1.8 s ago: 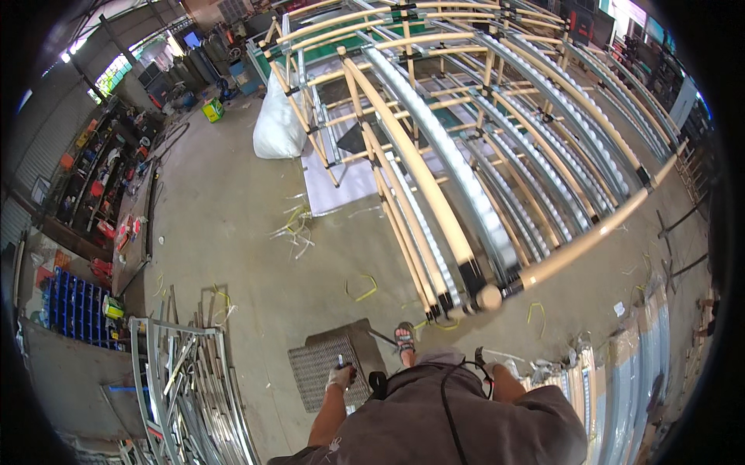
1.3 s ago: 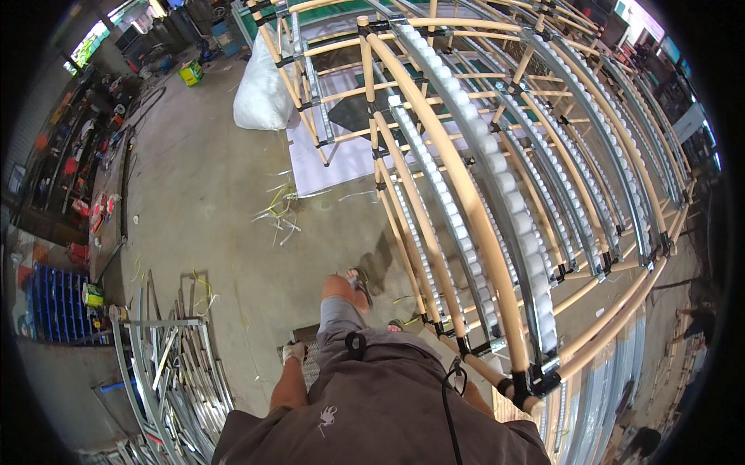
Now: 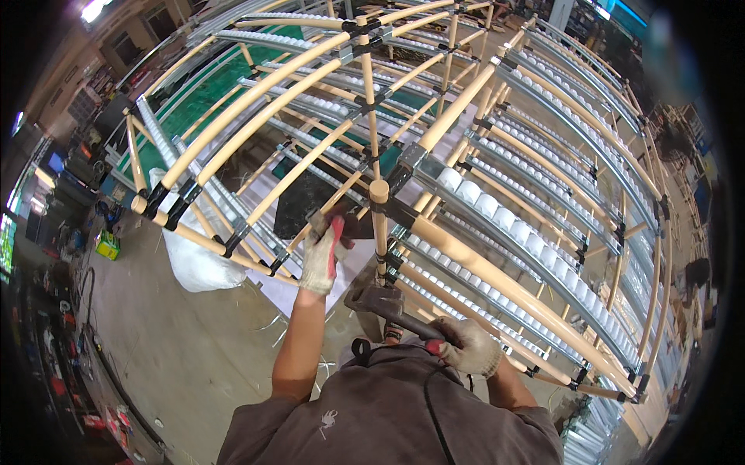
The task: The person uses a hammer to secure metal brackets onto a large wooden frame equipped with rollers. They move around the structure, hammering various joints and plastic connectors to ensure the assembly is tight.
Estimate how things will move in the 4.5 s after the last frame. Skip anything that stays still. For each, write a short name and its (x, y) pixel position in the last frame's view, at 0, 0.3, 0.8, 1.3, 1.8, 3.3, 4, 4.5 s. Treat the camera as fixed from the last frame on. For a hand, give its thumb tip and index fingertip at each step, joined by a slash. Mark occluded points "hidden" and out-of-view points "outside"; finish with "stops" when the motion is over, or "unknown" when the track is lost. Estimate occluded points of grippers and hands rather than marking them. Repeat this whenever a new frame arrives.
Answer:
claw hammer: (404, 319) (471, 225) (468, 161) (493, 148) (446, 184) (588, 368) (568, 369) (623, 371)
short square metal tube: (329, 221) (375, 171) (351, 202) (354, 191) (375, 223) hidden hidden hidden
beige pipe rack with roller tracks: (524, 215) (524, 215) (524, 215) (524, 215) (524, 215) (536, 221) (545, 192) (574, 201)
left hand: (339, 219)/(344, 210) (379, 173)/(392, 169) (359, 204)/(368, 206) (366, 195)/(374, 195) (376, 255)/(390, 219) (370, 232)/(397, 235) (372, 250)/(389, 224) (516, 336)/(522, 305)
right hand: (433, 349)/(430, 327) (489, 305)/(505, 241) (476, 208)/(497, 181) (463, 192)/(508, 176) (447, 225)/(476, 202) (566, 348)/(568, 353) (583, 356)/(580, 349) (640, 363)/(631, 354)

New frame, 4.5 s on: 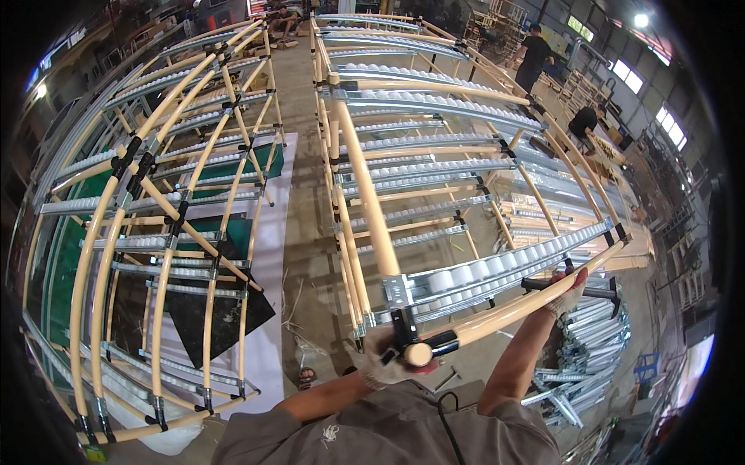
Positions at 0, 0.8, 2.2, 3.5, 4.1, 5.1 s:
claw hammer: (576, 289) (604, 284) (409, 341) (407, 351) (391, 326) (405, 125)
short square metal tube: hidden (467, 333) hidden hidden (421, 277) (382, 142)
beige pipe rack with roller tracks: (425, 174) (450, 195) (440, 182) stops
left hand: (430, 367)/(415, 340) (475, 342)/(482, 323) (426, 308)/(421, 313) (428, 297)/(425, 301) (423, 285)/(421, 288) (384, 121)/(403, 123)
right hand: (590, 272)/(574, 270) (594, 282)/(581, 287) (387, 345)/(382, 349) (388, 355)/(394, 354) (367, 330)/(367, 339) (402, 135)/(406, 140)

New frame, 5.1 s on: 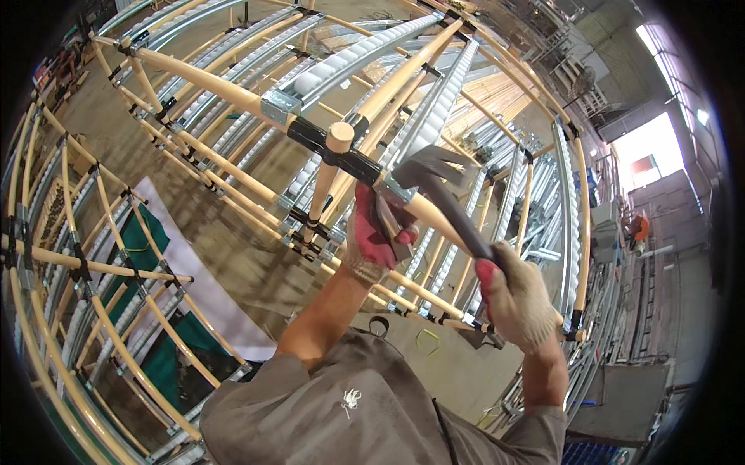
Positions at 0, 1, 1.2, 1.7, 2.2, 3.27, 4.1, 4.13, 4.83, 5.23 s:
claw hammer: (455, 216) (455, 219) (476, 232) (385, 251) (381, 248) (375, 241) (373, 250) (372, 247) (388, 241) (390, 242)
short square metal tube: (390, 226) (391, 224) (383, 224) (292, 265) (318, 243) (338, 245) (333, 247) (331, 246) (325, 252) (326, 250)
left hand: (359, 177)/(400, 175) (364, 172)/(397, 173) (357, 173)/(388, 182) (302, 263)/(308, 267) (330, 232)/(332, 242) (351, 242)/(348, 246) (347, 246)/(345, 250) (346, 244)/(344, 250) (342, 248)/(336, 262) (341, 246)/(334, 262)
right hand: (492, 267)/(486, 258) (471, 263)/(475, 260) (483, 283)/(476, 279) (393, 277)/(390, 278) (387, 268)/(389, 276) (388, 260)/(387, 273) (385, 272)/(387, 274) (386, 270)/(389, 272) (394, 266)/(392, 272) (394, 268)/(394, 274)

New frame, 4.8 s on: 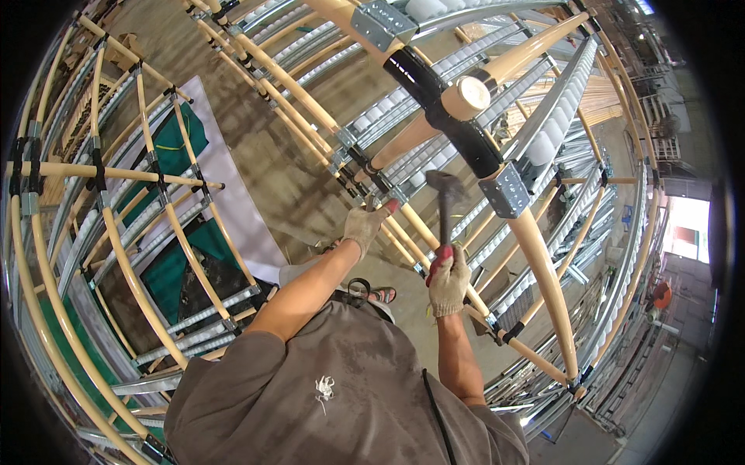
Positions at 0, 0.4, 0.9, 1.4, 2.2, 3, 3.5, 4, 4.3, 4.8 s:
claw hammer: (445, 219) (448, 222) (440, 225) (415, 218) (408, 225) (471, 356) (471, 340) (422, 327) (429, 284) (430, 282)
short square metal tube: (371, 203) (373, 202) (376, 206) (357, 212) (366, 221) (465, 296) (460, 293) (416, 261) (425, 220) (443, 254)
left hand: (391, 205)/(380, 218) (391, 203)/(378, 218) (391, 201)/(383, 217) (366, 203)/(372, 217) (373, 210)/(377, 224) (488, 300)/(483, 301) (480, 299)/(474, 296) (423, 269)/(421, 267) (434, 218)/(427, 220) (454, 253)/(446, 257)
right hand: (444, 249)/(438, 252) (444, 253)/(439, 256) (429, 250)/(429, 248) (422, 244)/(426, 242) (415, 252)/(421, 251) (456, 371)/(448, 365) (455, 354)/(451, 352) (408, 336)/(403, 335) (412, 297)/(412, 296) (414, 293)/(416, 293)

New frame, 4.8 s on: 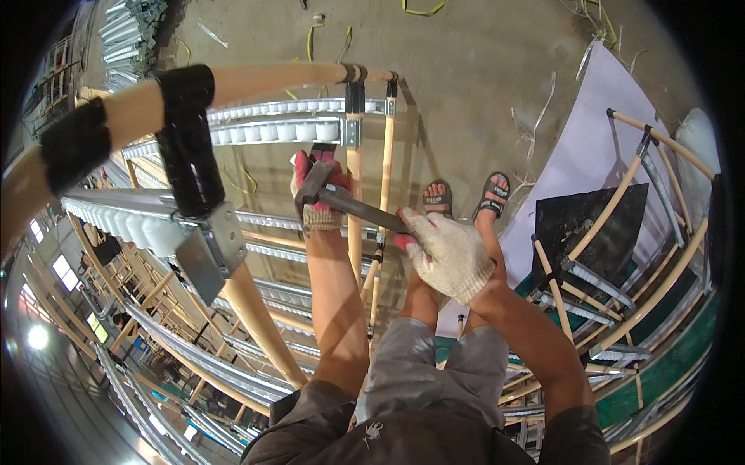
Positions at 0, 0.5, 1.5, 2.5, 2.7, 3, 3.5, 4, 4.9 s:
claw hammer: (365, 213) (369, 204) (381, 153) (395, 160) (384, 173) (389, 155) (380, 169) (400, 189) (450, 150)
short square metal tube: (320, 166) (316, 172) (328, 181) (334, 177) (333, 182) (334, 182) (335, 186) (330, 176) (371, 132)
left hand: (300, 159)/(321, 149) (293, 164)/(315, 153) (296, 150)/(323, 137) (303, 145)/(329, 140) (306, 146)/(327, 137) (306, 144)/(330, 138) (305, 147)/(328, 141) (311, 159)/(319, 147) (361, 109)/(369, 115)
right hand: (407, 239)/(408, 210) (408, 224)/(408, 196) (420, 196)/(424, 177) (424, 201)/(433, 187) (423, 202)/(430, 190) (430, 191)/(432, 180) (420, 200)/(427, 189) (437, 220)/(440, 206) (463, 175)/(462, 172)

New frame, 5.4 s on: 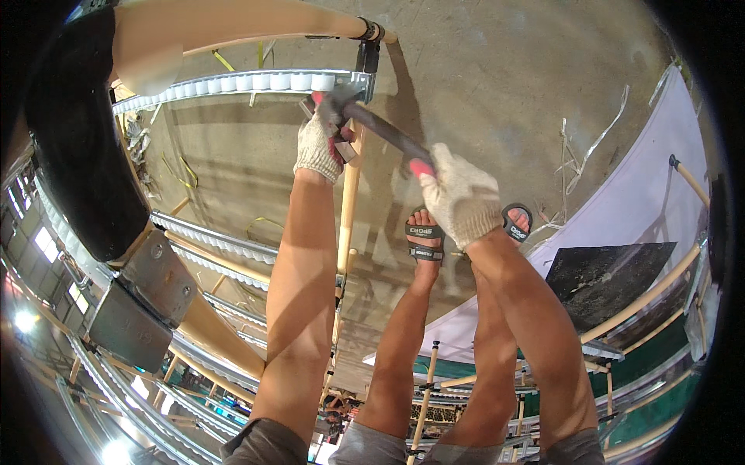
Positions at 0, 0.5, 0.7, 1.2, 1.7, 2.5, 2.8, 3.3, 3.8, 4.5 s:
claw hammer: (387, 131) (378, 126) (400, 124) (384, 133) (386, 135) (550, 333) (609, 297) outside (294, 464) (257, 351)
short square metal tube: (329, 129) (332, 135) (332, 131) (337, 135) (331, 133) (356, 375) outside (353, 411) (410, 422) (327, 372)
left hand: (325, 98)/(336, 105) (321, 98)/(335, 105) (321, 96)/(333, 102) (327, 99)/(337, 108) (321, 103)/(333, 111) (379, 391)/(380, 368) outside (355, 417)/(358, 405) (405, 428)/(418, 416) (316, 379)/(317, 363)
right hand: (420, 178)/(429, 164) (420, 173)/(431, 160) (427, 172)/(443, 162) (412, 172)/(431, 165) (424, 175)/(437, 172) (545, 360)/(555, 346) (600, 333)/(601, 326) outside outside (255, 378)/(272, 357)

